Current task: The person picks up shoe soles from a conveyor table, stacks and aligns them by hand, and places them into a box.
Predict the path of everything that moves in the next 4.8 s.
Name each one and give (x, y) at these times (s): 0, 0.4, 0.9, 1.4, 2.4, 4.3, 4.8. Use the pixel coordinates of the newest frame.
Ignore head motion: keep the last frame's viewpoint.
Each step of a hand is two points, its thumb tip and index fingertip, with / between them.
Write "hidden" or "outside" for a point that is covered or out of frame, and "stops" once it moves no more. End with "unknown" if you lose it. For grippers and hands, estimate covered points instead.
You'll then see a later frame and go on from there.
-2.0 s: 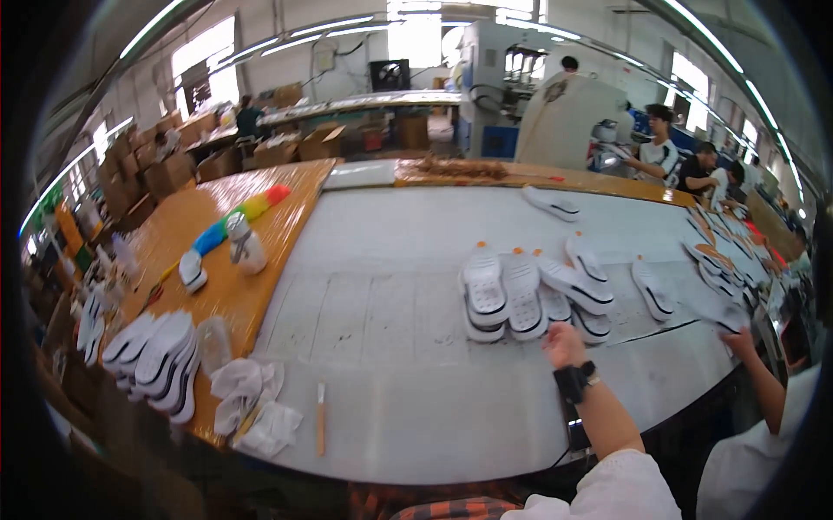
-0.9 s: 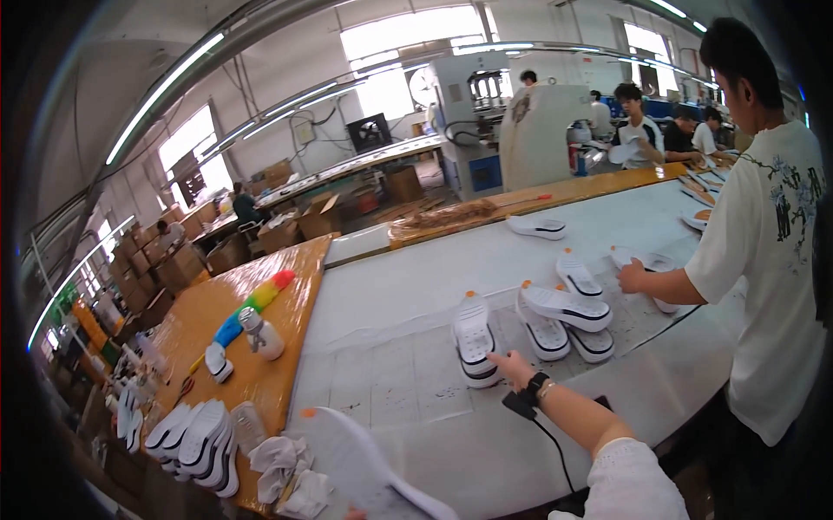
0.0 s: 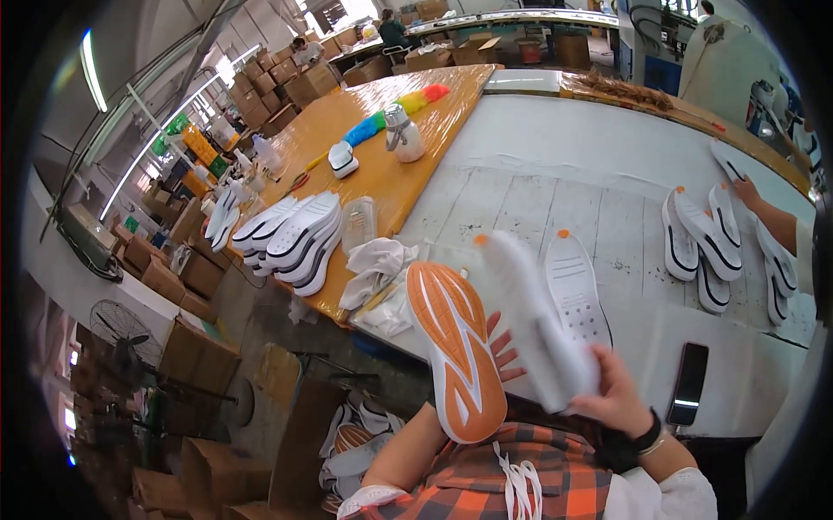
white and orange shoe sole: (456, 351) (425, 366) (446, 373) (441, 431) hidden hidden hidden
white and orange shoe sole: (538, 321) (476, 360) (481, 402) (461, 419) hidden hidden hidden
white and orange shoe sole: (575, 294) (575, 294) (575, 294) (575, 294) (575, 294) (576, 344) (503, 351)
white and orange shoe sole: (707, 234) (707, 234) (707, 234) (707, 234) (707, 234) (557, 300) (454, 365)
white and orange shoe sole: (712, 283) (712, 283) (712, 283) (712, 283) (695, 280) (584, 309) (483, 359)
left hand: (469, 338)/(506, 320) (453, 354)/(498, 340) (447, 414)/(419, 353) (450, 435)/(433, 404) (421, 377)/(402, 337) (533, 353)/(551, 325) (453, 394)/(464, 367)
right hand: (574, 399)/(584, 351) (553, 392)/(542, 373) (528, 395)/(522, 353) (506, 439)/(485, 415) (664, 252)/(661, 261) (588, 314)/(579, 318) (506, 401)/(521, 340)

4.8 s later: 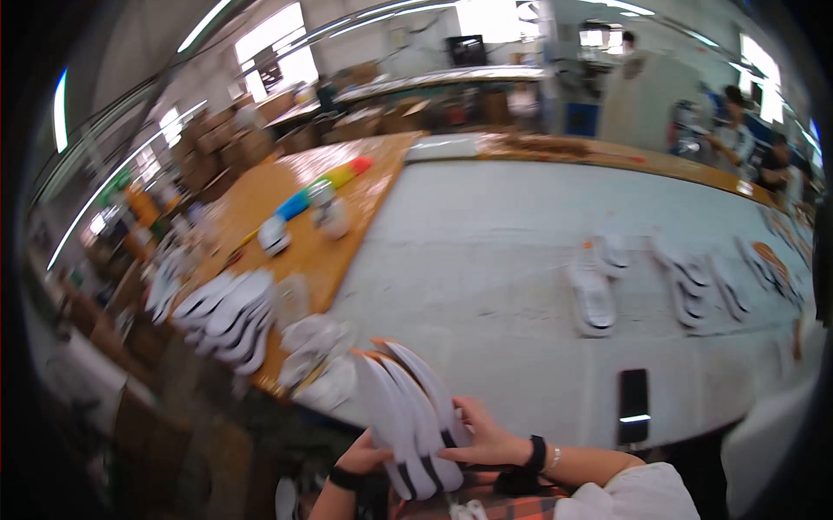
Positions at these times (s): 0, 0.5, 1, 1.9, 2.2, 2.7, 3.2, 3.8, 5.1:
white and orange shoe sole: (435, 409) (400, 453) (348, 446) (350, 450) (398, 451) (397, 462) outside hidden hidden
white and orange shoe sole: (388, 426) (367, 480) (398, 407) (248, 515) hidden hidden hidden hidden hidden
white and orange shoe sole: (414, 419) (375, 470) (337, 493) outside hidden hidden hidden hidden hidden
white and orange shoe sole: (591, 291) (591, 291) (591, 291) (591, 291) (591, 291) (591, 291) (566, 304) (519, 325) (476, 361)
white and orange shoe sole: (612, 251) (612, 251) (612, 251) (612, 251) (612, 251) (612, 251) (612, 251) (612, 251) (502, 336)
left hand: (394, 453)/(401, 427) (378, 476)/(375, 450) (374, 443)/(384, 430) (368, 462)/(363, 446) (380, 475)/(373, 448) (381, 484)/(374, 457) outside (420, 408)/(436, 394) (451, 399)/(462, 396)
right hand: (442, 453)/(447, 398) (437, 493)/(412, 445) (442, 432)/(418, 407) (393, 489)/(362, 469) (424, 411)/(413, 400) (456, 389)/(454, 401) unknown

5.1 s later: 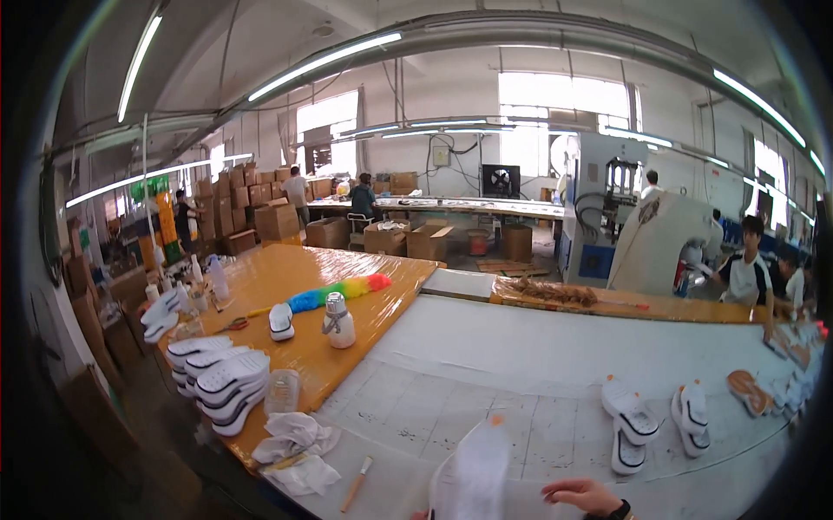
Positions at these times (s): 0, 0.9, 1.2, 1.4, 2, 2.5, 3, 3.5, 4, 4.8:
white and orange shoe sole: (449, 491) hidden hidden hidden outside (450, 482) outside outside outside outside
white and orange shoe sole: (479, 473) (466, 486) (477, 486) (465, 486) outside (471, 485) outside outside outside outside
pair of white and orange shoe soles: (630, 422) (625, 433) (618, 431) (586, 431) (486, 502) (508, 501) outside outside (402, 519) (431, 515)
left hand: (416, 519)/(428, 518) (416, 513)/(435, 515) (424, 513)/(439, 511) (413, 513)/(428, 511) outside/(431, 513) outside/(432, 486) outside outside (406, 495)/(442, 493) outside/(417, 519)
right hand: (565, 485)/(557, 478) (628, 458)/(633, 454) (607, 448)/(622, 439) (591, 449)/(587, 444) outside/(507, 508) outside/(507, 507) outside outside (501, 514)/(478, 500) outside

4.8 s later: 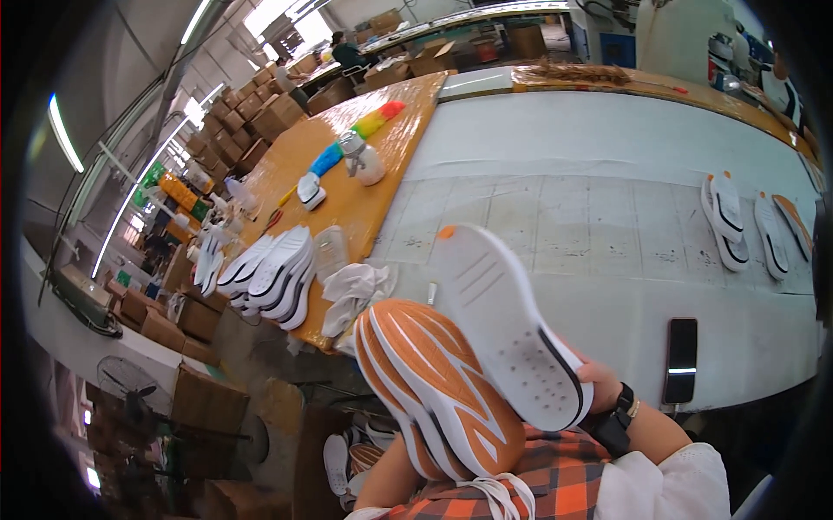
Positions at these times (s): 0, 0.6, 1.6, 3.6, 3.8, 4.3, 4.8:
white and orange shoe sole: (384, 390) (415, 377) (436, 358) hidden hidden hidden hidden
white and orange shoe sole: (410, 390) (452, 374) hidden hidden hidden hidden hidden
pair of white and orange shoe soles: (508, 330) (510, 340) (329, 496) hidden hidden hidden hidden
pair of white and orange shoe soles: (725, 220) (725, 220) hidden (614, 230) (545, 292) (533, 275) (543, 278)
white and orange shoe sole: (772, 235) (772, 235) (772, 235) (772, 235) (772, 235) (772, 235) (734, 198)
left hand: (449, 351)/(494, 338) (430, 341)/(478, 325) (442, 372)/(442, 346) (500, 352)/(506, 344) (482, 318)/(497, 308) (504, 341)/(504, 335) (512, 341)/(509, 333)
right hand: (578, 375)/(536, 332) (554, 388)/(531, 337) (497, 390)/(483, 349) (634, 248)/(625, 248) (604, 322)/(591, 316) (748, 265)/(749, 278) (724, 222)/(737, 224)

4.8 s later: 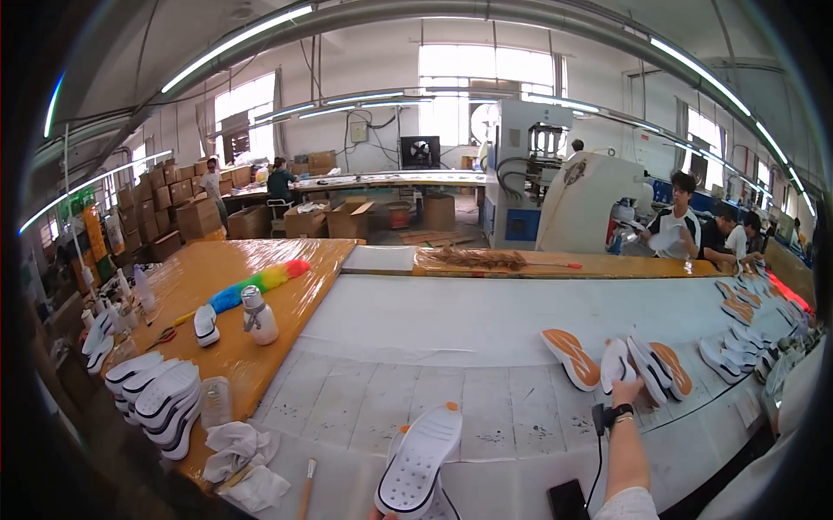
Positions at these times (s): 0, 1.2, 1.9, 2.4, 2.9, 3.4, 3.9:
pair of white and orange shoe soles: (419, 463) outside (388, 507) outside outside (379, 509) (394, 495)
white and orange shoe sole: (617, 367) (398, 503) (390, 486) (385, 495) outside outside outside
white and orange shoe sole: (570, 359) (570, 359) (481, 378) (451, 426) (400, 484) (435, 494) outside
left hand: (392, 518)/(388, 510) outside/(388, 504) (361, 518)/(379, 515) (369, 513)/(372, 495) (368, 487)/(393, 491) (372, 511)/(362, 482) outside/(352, 487)
right hand: (610, 380)/(624, 376) (486, 484)/(475, 480) (452, 400)/(445, 384) (466, 481)/(508, 425) (436, 483)/(420, 487) outside/(429, 511) outside/(413, 515)

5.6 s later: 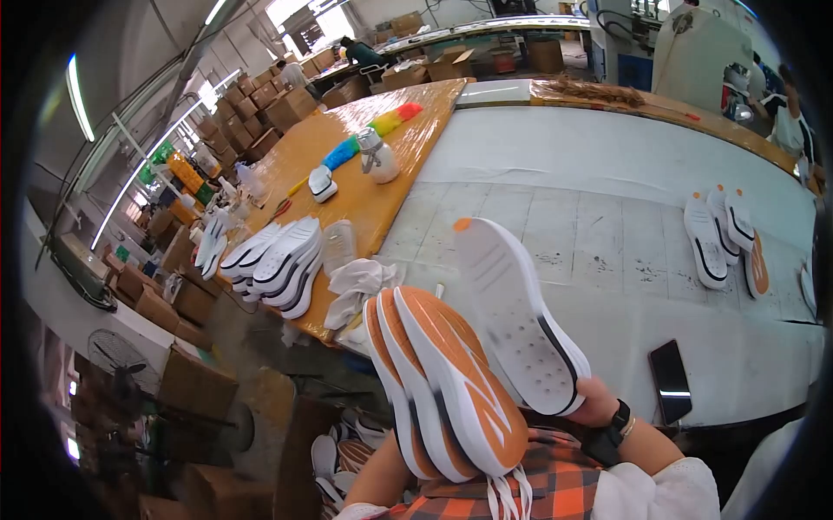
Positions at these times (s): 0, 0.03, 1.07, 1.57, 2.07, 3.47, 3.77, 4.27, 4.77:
pair of white and orange shoe soles: (406, 387) (406, 387) (391, 352) (443, 353) (391, 380) hidden hidden hidden hidden
white and orange shoe sole: (462, 382) (461, 382) (461, 341) hidden hidden hidden hidden hidden hidden
white and orange shoe sole: (521, 316) (522, 316) (421, 331) hidden hidden hidden hidden hidden hidden
pair of white and orange shoe soles: (731, 220) (731, 220) (731, 220) (731, 220) hidden (703, 215) (682, 223) (513, 314) (516, 332)
white and orange shoe sole: (704, 240) (704, 240) (704, 240) (704, 240) (704, 240) (704, 240) (704, 240) (704, 240) (613, 240)
left hand: (431, 350)/(466, 335) (432, 346)/(468, 332) (411, 386)/(444, 376) (442, 369)/(435, 349) (446, 383)/(453, 369) (494, 354)/(497, 348) (497, 349)/(500, 342) (522, 333)/(533, 322) (511, 358)/(509, 342)
right hand: (567, 390)/(539, 355) (570, 390)/(540, 359) (495, 410)/(482, 343) (501, 404)/(489, 358) (453, 411)/(429, 376) (704, 242)/(717, 253) (687, 249)/(677, 253) (606, 340)/(605, 323) (624, 262)/(608, 265)

